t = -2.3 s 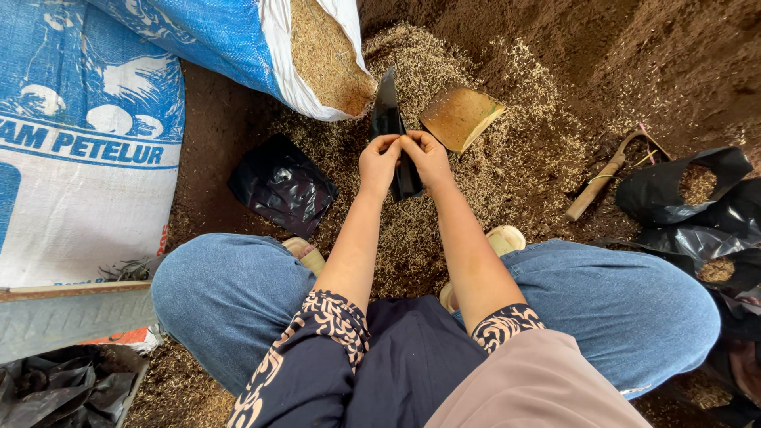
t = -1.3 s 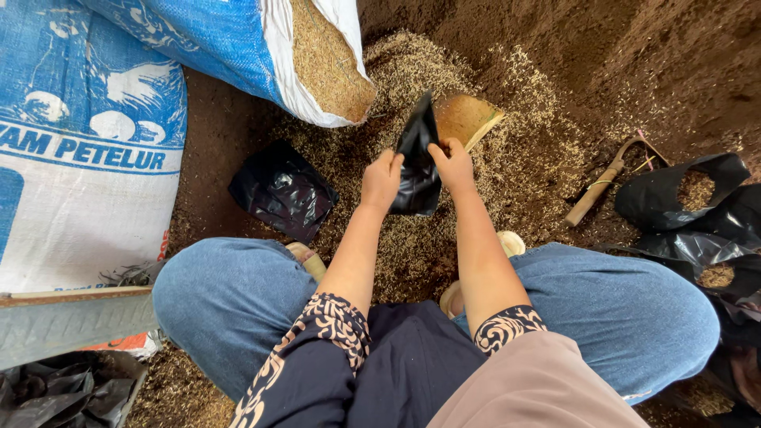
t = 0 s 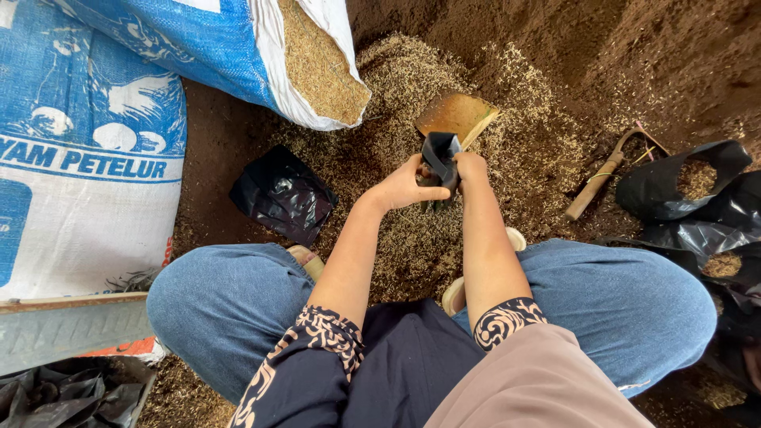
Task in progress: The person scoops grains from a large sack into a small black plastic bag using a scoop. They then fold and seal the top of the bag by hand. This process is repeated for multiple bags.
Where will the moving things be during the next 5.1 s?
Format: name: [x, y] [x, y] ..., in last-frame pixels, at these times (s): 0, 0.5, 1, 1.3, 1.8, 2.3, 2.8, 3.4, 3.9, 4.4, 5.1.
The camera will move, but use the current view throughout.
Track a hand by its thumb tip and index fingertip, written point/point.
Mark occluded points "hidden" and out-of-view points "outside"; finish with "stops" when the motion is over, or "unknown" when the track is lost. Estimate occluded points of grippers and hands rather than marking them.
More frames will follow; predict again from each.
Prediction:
small black plastic bag: [439, 164] [416, 152] [400, 155] [402, 143] [409, 172] [387, 147] [394, 168] [398, 157] [400, 155] [390, 124] [398, 120]
yellowish plastic scoop: [459, 119] [459, 119] [459, 119] [459, 119] [459, 119] [459, 119] [459, 119] [459, 119] [459, 119] [459, 119] [496, 136]
left hand: [447, 195]/[432, 158] [390, 143]/[396, 146] [376, 151]/[379, 161] [348, 152]/[347, 159] [388, 160]/[385, 153] [372, 143]/[373, 150] [346, 174]/[341, 158] [375, 168]/[368, 157] [380, 165]/[359, 156] [367, 156]/[344, 148] [366, 175]/[345, 173]
right hand: [458, 155]/[454, 157] [467, 137]/[456, 143] [425, 155]/[431, 147] [464, 149]/[470, 149] [429, 141]/[429, 130] [405, 162]/[428, 136] [452, 167]/[453, 157] [405, 153]/[445, 138] [428, 169]/[437, 162] [414, 146]/[429, 127] [523, 152]/[533, 122]

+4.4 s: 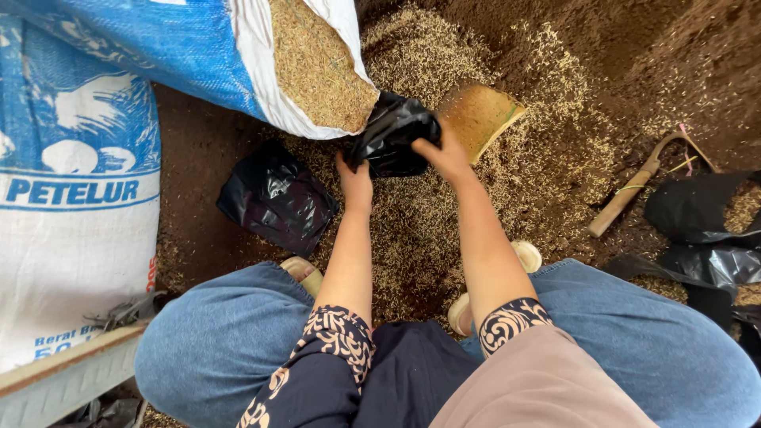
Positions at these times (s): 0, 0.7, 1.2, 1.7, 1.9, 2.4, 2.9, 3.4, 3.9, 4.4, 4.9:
small black plastic bag: [394, 134] [403, 130] [403, 130] [403, 130] [403, 130] [411, 127] [434, 152] [402, 159] [411, 170] [410, 177] [415, 176]
yellowish plastic scoop: [479, 120] [513, 144] [485, 176] [444, 185] [457, 183] [529, 156] [478, 153] [435, 133] [534, 154] [498, 154] [487, 144]
left hand: [365, 157]/[339, 146] [364, 178]/[341, 172] [375, 184]/[362, 182] [423, 182]/[409, 179] [430, 181]/[407, 171] [400, 153]/[366, 147] [427, 186]/[414, 161] [383, 170]/[372, 164] [368, 167]/[368, 166] [366, 164]/[369, 161] [390, 164]/[371, 155]
right hand: [419, 148]/[435, 124] [541, 158]/[555, 122] [500, 192]/[515, 156] [443, 190]/[447, 172] [460, 186]/[459, 182] [544, 160]/[543, 156] [478, 147]/[505, 142] [421, 156]/[464, 105] [539, 168]/[585, 139] [503, 166]/[535, 151] [486, 154]/[509, 147]

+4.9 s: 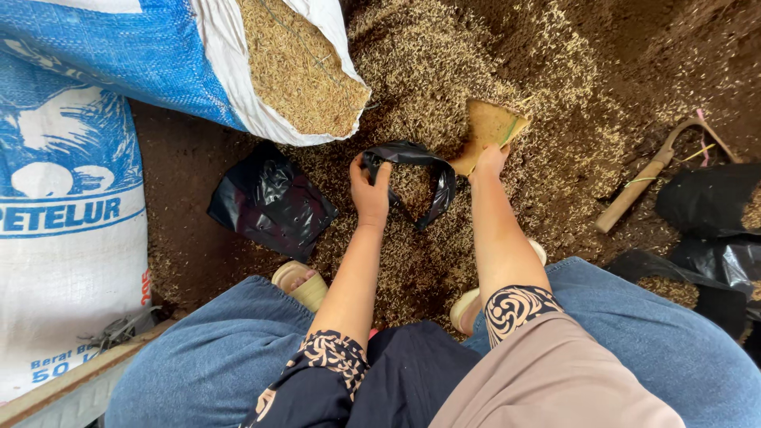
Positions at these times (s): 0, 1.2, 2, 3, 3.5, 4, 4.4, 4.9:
small black plastic bag: [410, 182] [402, 179] [407, 174] [425, 180] [426, 181] [425, 172] [436, 167] [437, 169]
yellowish plastic scoop: [489, 137] [431, 137] [494, 124] stops
left hand: [385, 165]/[366, 155] [384, 178]/[364, 163] [375, 162]/[374, 163] [394, 168]/[393, 166] [384, 200]/[385, 176] [386, 208]/[380, 179] [431, 152]/[407, 133] [405, 152]/[401, 160]
right hand: [487, 148]/[511, 140] [465, 166]/[484, 122] [445, 150]/[450, 153] [414, 184]/[404, 179] [430, 173]/[433, 161] [425, 174]/[424, 160] [452, 161]/[458, 151] [471, 147]/[476, 132]

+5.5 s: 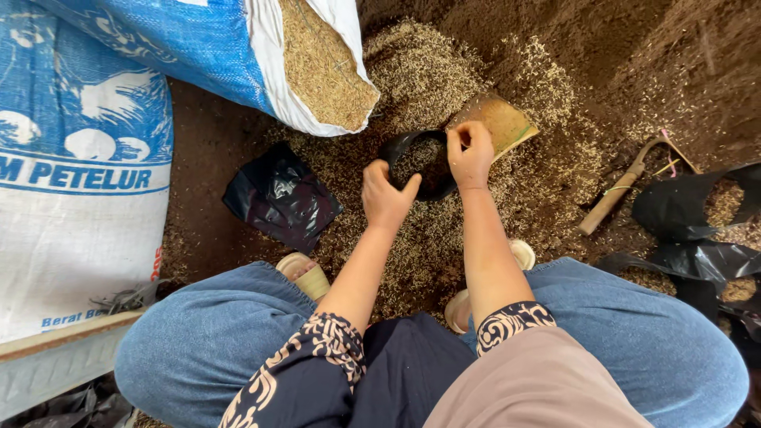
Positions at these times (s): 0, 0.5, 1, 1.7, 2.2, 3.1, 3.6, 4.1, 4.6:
small black plastic bag: [420, 164] [436, 169] [434, 162] [427, 160] [428, 162] [429, 160] [408, 172] [410, 175] [420, 176]
left hand: [417, 176]/[385, 163] [430, 197]/[431, 197] [432, 190]/[424, 182] [408, 178]/[398, 178] [404, 170]/[398, 175] [408, 141]/[403, 136] [371, 175]/[365, 186] [375, 160]/[365, 176] [363, 147]/[343, 151]
right hand: [449, 131]/[454, 129] [425, 190]/[424, 174] [422, 175]/[423, 151] [396, 160]/[391, 146] [422, 174]/[424, 171] [451, 170]/[466, 167] [437, 150]/[444, 139] [435, 140]/[440, 142] [495, 154]/[514, 145]

